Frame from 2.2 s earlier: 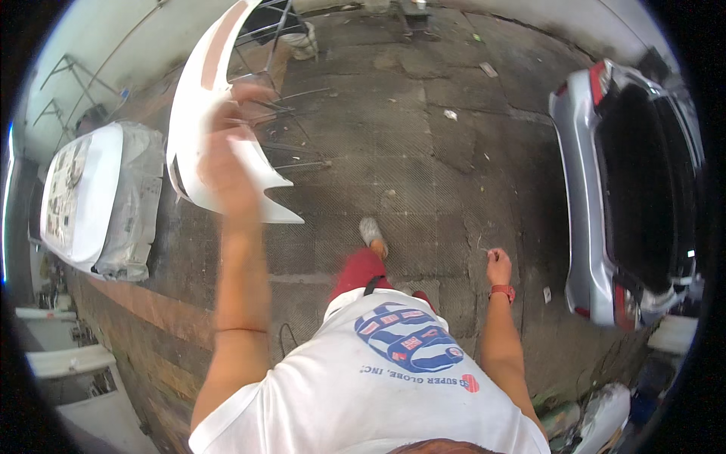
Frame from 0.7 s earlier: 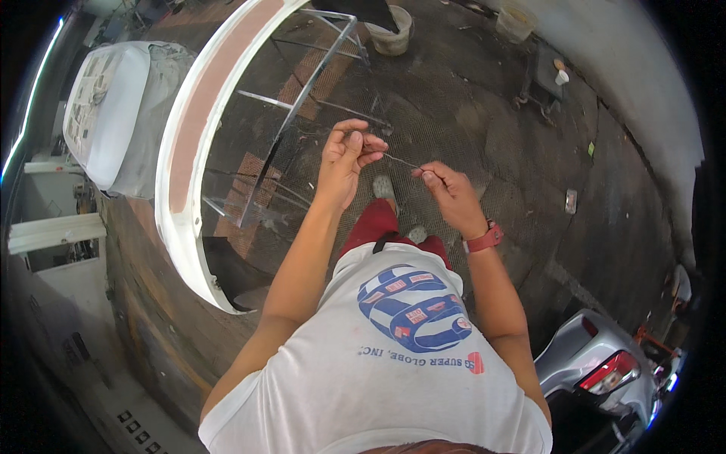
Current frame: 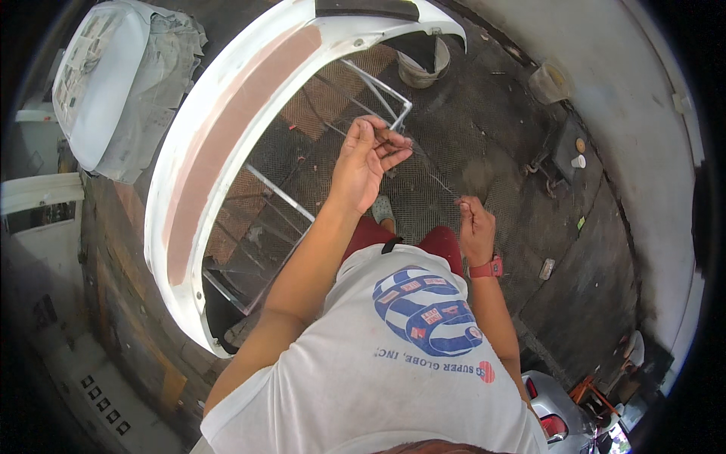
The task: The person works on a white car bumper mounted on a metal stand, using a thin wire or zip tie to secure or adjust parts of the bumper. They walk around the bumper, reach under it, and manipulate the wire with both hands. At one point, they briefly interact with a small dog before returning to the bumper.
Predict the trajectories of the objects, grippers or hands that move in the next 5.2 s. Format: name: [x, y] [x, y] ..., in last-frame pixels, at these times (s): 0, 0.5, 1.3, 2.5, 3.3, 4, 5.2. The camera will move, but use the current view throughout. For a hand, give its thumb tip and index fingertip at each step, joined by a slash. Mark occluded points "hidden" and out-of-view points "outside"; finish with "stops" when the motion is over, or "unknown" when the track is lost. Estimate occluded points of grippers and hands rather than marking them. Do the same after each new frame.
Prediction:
thin metal wire: [429, 170] [414, 144] [450, 140] [448, 122] [452, 117] [518, 135] [483, 133]
left hand: [362, 126]/[384, 126] [306, 111]/[322, 104] [354, 118]/[374, 111] [349, 127]/[356, 108] [375, 109]/[375, 93] [343, 64]/[349, 38] [357, 62]/[362, 44]
right hand: [464, 200]/[460, 200] [457, 166]/[457, 163] [485, 140]/[483, 144] [482, 124]/[481, 128] [493, 119]/[490, 128] [540, 151]/[540, 159] [507, 145]/[508, 155]

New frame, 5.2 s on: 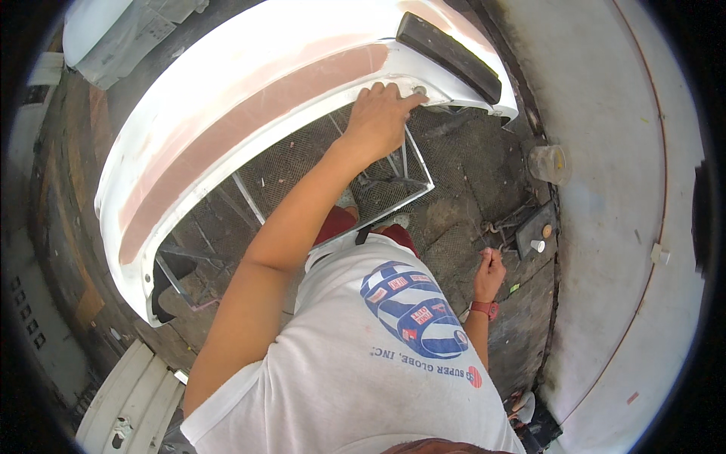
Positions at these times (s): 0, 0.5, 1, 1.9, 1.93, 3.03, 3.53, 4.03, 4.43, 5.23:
thin metal wire: [474, 225] [477, 208] [502, 215] [497, 200] [500, 200] hidden [434, 244] hidden hidden [188, 317]
left hand: [404, 116]/[420, 97] [411, 101]/[421, 97] [398, 95]/[412, 83] [334, 136]/[339, 129] [334, 125]/[341, 120] [154, 310]/[161, 302] [168, 303]/[165, 293] [162, 299]/[159, 289] [159, 292]/[159, 288] [169, 311]/[170, 297]
right hand: [489, 249]/[485, 254] [497, 241]/[493, 244] [518, 242]/[513, 245] [518, 223]/[514, 225] [520, 225]/[515, 226] [455, 262]/[458, 266] [453, 262]/[456, 263] [452, 320]/[455, 321] [427, 332]/[433, 333] [209, 338]/[215, 334]

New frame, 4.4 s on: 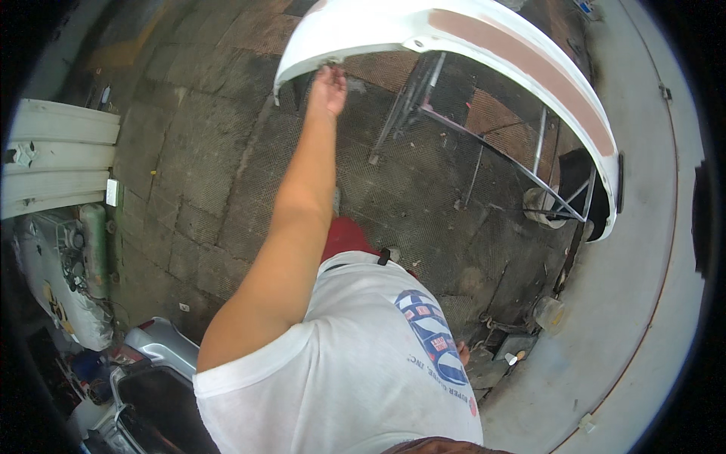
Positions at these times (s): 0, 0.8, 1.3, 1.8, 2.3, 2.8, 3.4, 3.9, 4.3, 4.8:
thin metal wire: hidden [374, 106] [394, 122] [391, 121] [391, 115] [379, 122] [358, 107] [352, 101] [350, 100] [370, 111]
left hand: [323, 66]/[326, 66] [323, 84]/[337, 81] [333, 83]/[342, 81] [336, 83]/[342, 83] [336, 77]/[336, 76] [339, 75]/[339, 73] [338, 73]/[345, 74] [346, 82]/[341, 86] [346, 78]/[352, 87] [345, 80]/[353, 93]
right hand: [461, 340]/[458, 346] [409, 139]/[410, 147] [430, 166]/[426, 178] [431, 168]/[426, 181] [430, 162]/[422, 175] [405, 161]/[402, 171] [372, 136]/[376, 151] [357, 117]/[359, 126] [361, 121]/[363, 130] [396, 142]/[403, 151]

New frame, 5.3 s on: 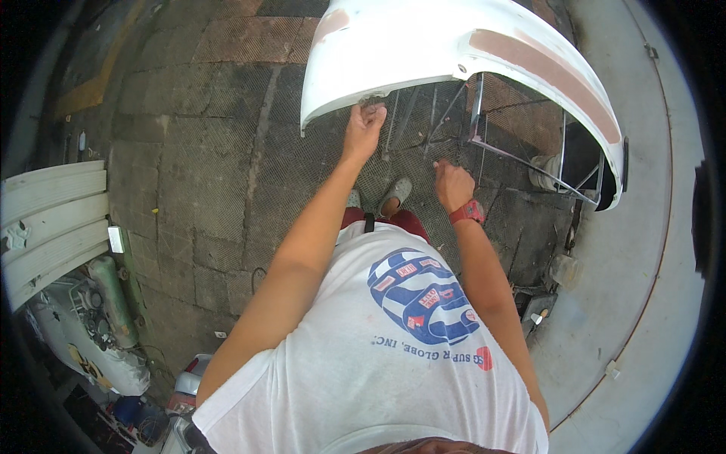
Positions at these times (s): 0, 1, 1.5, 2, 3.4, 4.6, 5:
thin metal wire: [406, 132] [413, 131] [409, 140] stops
left hand: [379, 106]/[377, 106] [373, 105]/[380, 114] [367, 121]/[380, 113] [374, 114]/[382, 116] [384, 109]/[380, 114] [378, 111]/[380, 123] [379, 110]/[383, 123]

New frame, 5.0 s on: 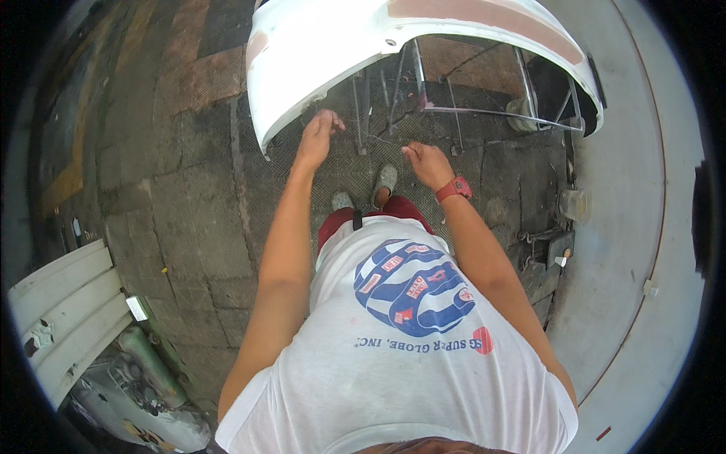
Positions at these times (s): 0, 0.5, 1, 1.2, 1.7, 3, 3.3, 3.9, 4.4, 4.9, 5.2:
thin metal wire: [369, 134] [369, 130] [359, 133] [356, 135] [356, 145] [324, 176] [321, 164] [333, 155] [361, 131] [386, 114] [386, 113]
left hand: [328, 111]/[338, 122] [330, 113]/[329, 131] [376, 142]/[381, 145] [388, 145]/[398, 155] [378, 145]/[390, 155] [307, 177]/[316, 173] [297, 175]/[304, 168] [325, 156]/[331, 151] [353, 133]/[358, 126] [381, 101]/[379, 95] [375, 113]/[376, 104]
right hand: [405, 149]/[410, 155] [412, 140]/[419, 144] [409, 163]/[413, 164] [403, 172]/[407, 167] [436, 182]/[435, 177] [466, 178]/[465, 173] [469, 178]/[468, 174] [440, 131]/[436, 114] [428, 105]/[420, 91] [445, 116]/[441, 118] [436, 141]/[431, 148]

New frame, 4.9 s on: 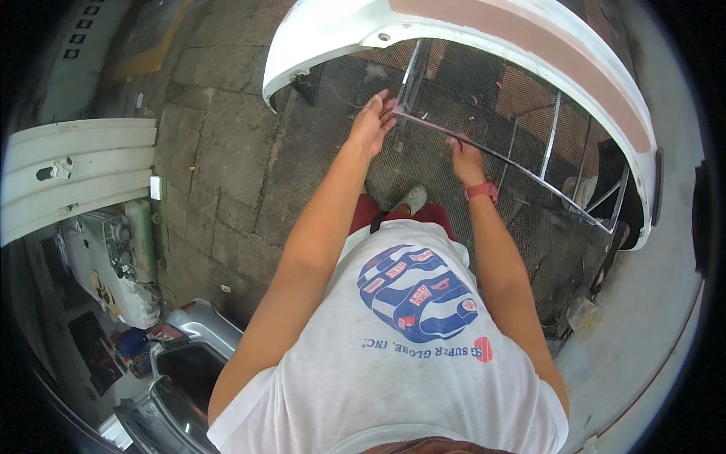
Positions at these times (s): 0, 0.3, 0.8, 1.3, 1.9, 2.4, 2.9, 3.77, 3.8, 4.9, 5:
thin metal wire: [380, 110] [375, 108] [394, 106] [418, 115] [422, 117] [418, 118] [412, 117] [408, 118] [408, 118] [398, 116] [397, 115]
left hand: [375, 96]/[384, 91] [359, 103]/[373, 98] [371, 88]/[390, 94] [387, 105]/[400, 103] [397, 95]/[409, 104] [401, 93]/[411, 105] [400, 101]/[413, 106] [401, 130]/[405, 115] [400, 130]/[404, 115] [402, 121]/[410, 125] [401, 120]/[411, 125]
right hand: [452, 138]/[450, 140] [432, 161]/[426, 165] [446, 156]/[437, 162] [448, 176]/[438, 175] [432, 178]/[422, 176] [405, 182]/[396, 181] [388, 181]/[381, 183] [346, 147]/[349, 129] [346, 146]/[349, 126] [390, 176]/[393, 168] [400, 146]/[400, 135]

